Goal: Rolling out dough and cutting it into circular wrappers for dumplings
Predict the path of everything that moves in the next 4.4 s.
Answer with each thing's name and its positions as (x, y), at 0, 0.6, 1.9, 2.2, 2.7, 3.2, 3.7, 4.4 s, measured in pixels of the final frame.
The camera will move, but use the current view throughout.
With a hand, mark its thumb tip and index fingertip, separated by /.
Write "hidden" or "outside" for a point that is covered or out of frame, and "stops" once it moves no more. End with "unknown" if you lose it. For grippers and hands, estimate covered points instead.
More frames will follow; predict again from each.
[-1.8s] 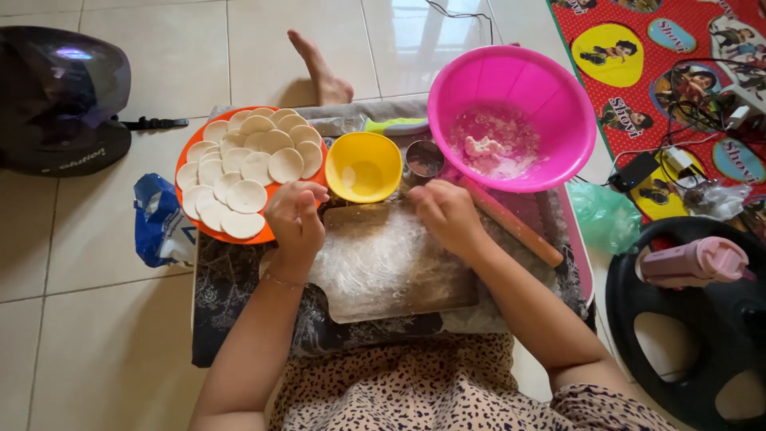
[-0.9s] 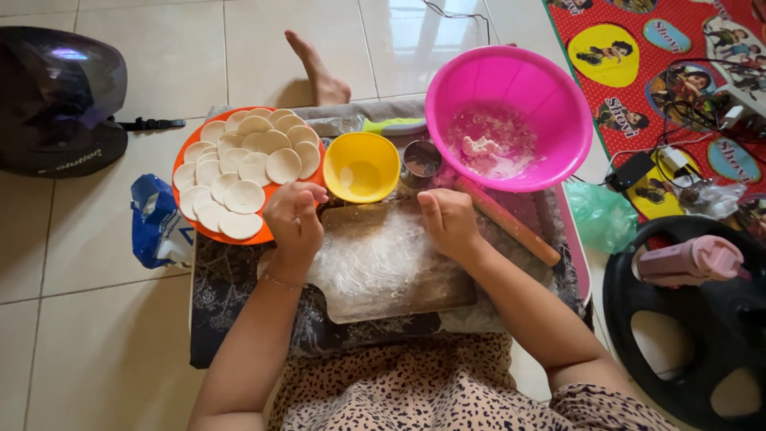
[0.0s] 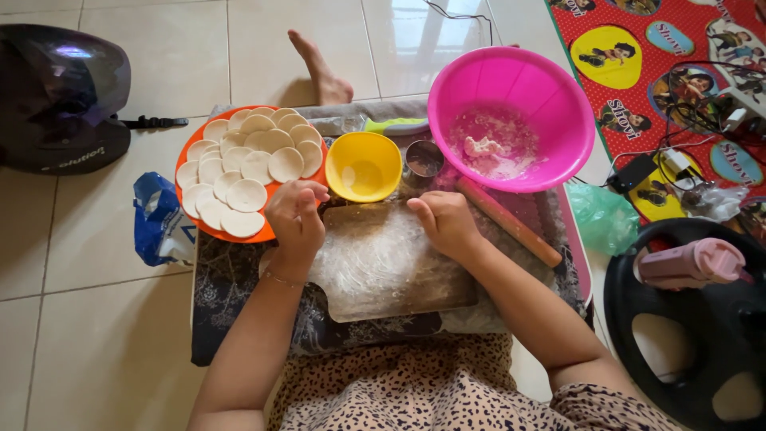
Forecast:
right hand: (412, 201)/(423, 224) (402, 209)/(413, 195) (417, 191)/(423, 195) (410, 197)/(419, 190) (440, 172)/(435, 213) (448, 172)/(439, 219) (421, 198)/(410, 195) (407, 207)/(404, 193)

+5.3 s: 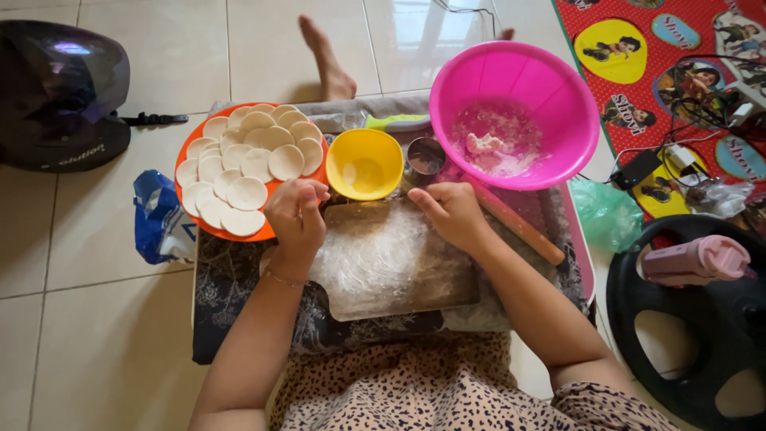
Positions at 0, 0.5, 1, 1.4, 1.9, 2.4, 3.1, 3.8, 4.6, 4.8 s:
right hand: (415, 192)/(430, 218) (413, 192)/(424, 201) (441, 182)/(436, 221) (431, 175)/(426, 193) (432, 176)/(432, 213) (419, 195)/(434, 220) (448, 158)/(439, 198) (425, 184)/(419, 193) (434, 182)/(435, 220) (413, 223)/(416, 217)

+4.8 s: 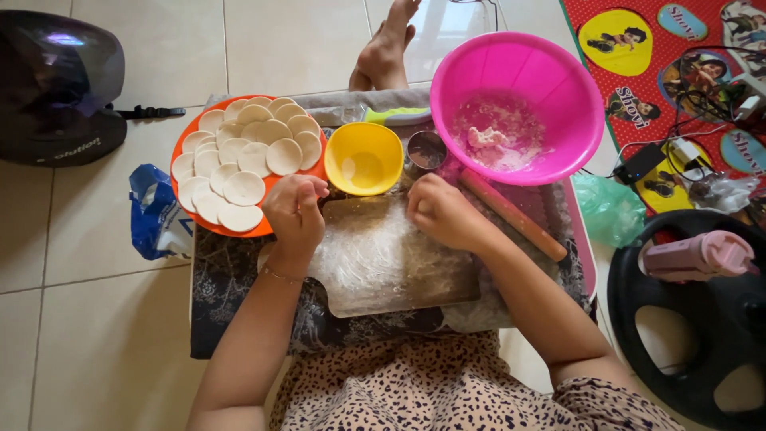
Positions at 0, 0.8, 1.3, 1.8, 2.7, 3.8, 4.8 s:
right hand: (412, 219)/(416, 212) (421, 183)/(430, 215) (414, 210)/(410, 217) (450, 151)/(450, 202) (425, 174)/(423, 194) (452, 150)/(444, 202) (434, 167)/(436, 214)

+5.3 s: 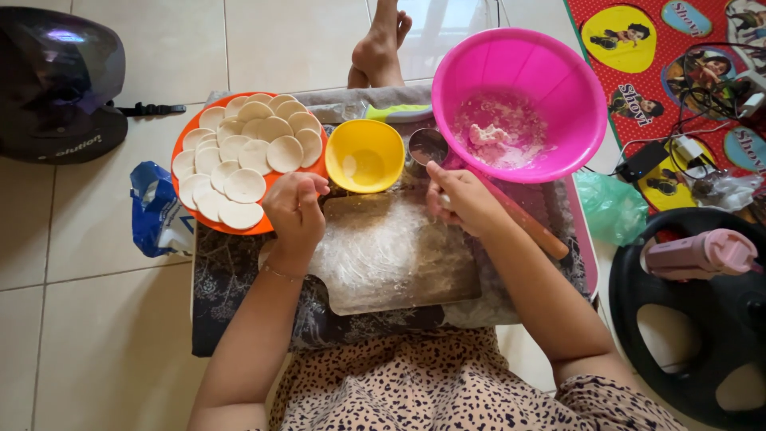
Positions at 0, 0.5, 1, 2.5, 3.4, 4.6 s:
small piece of white dough: (444, 200) hidden hidden hidden (446, 190) (409, 242)
left hand: (303, 178)/(328, 190) (303, 179)/(326, 189) (304, 179)/(328, 189) (304, 180)/(327, 190) (300, 181)/(327, 189) (403, 243)/(410, 222)
right hand: (434, 160)/(435, 202) (413, 197)/(416, 201) (443, 166)/(439, 213) (443, 158)/(433, 187) (440, 157)/(429, 193) (418, 233)/(399, 210)

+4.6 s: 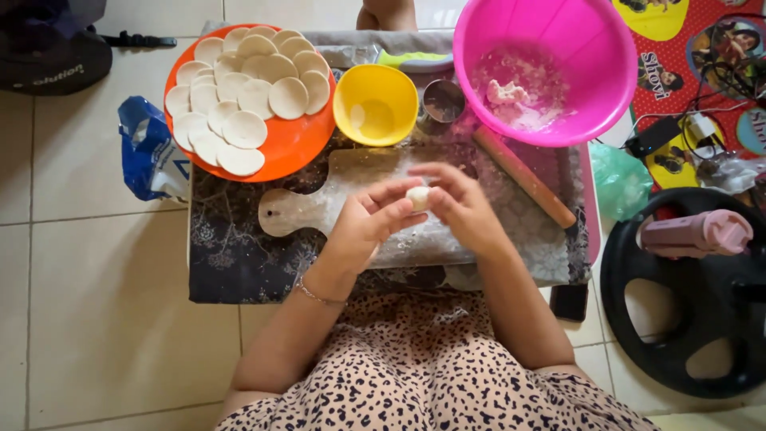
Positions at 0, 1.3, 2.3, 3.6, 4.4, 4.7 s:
small piece of white dough: (418, 198) (409, 153) (417, 157) (413, 170) (423, 148) (421, 159)
left hand: (411, 197)/(419, 177) (409, 153)/(409, 128) (418, 164)/(414, 178) (407, 154)/(409, 178) (419, 166)/(418, 171) (412, 160)/(415, 162)
right hand: (429, 188)/(408, 164) (411, 148)/(418, 166) (403, 152)/(409, 182) (414, 148)/(424, 178) (414, 154)/(422, 159) (415, 151)/(415, 156)

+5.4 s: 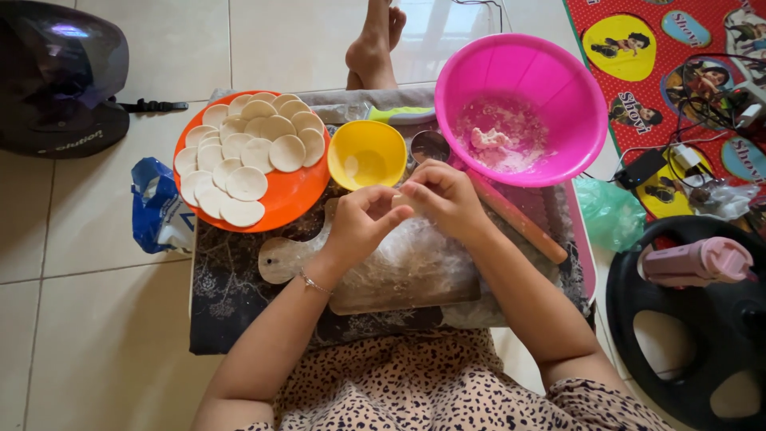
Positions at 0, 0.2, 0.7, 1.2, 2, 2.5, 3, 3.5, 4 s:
small piece of white dough: (403, 200) (407, 191) (405, 196) (406, 195) (400, 197) (402, 190) (409, 180) (398, 190) (393, 191)
left hand: (413, 212)/(402, 205) (408, 205)/(400, 212) (411, 206)/(409, 212) (412, 208)/(412, 203) (401, 211)/(397, 221) (398, 206)/(393, 213) (392, 199)/(394, 195) (375, 182)/(378, 179) (387, 187)/(380, 170)
right hand: (406, 189)/(406, 192) (398, 200)/(397, 191) (396, 205)/(396, 189) (396, 201)/(394, 189) (388, 209)/(393, 201) (391, 207)/(401, 201) (398, 180)/(408, 198) (392, 200)/(396, 205) (398, 193)/(395, 173)

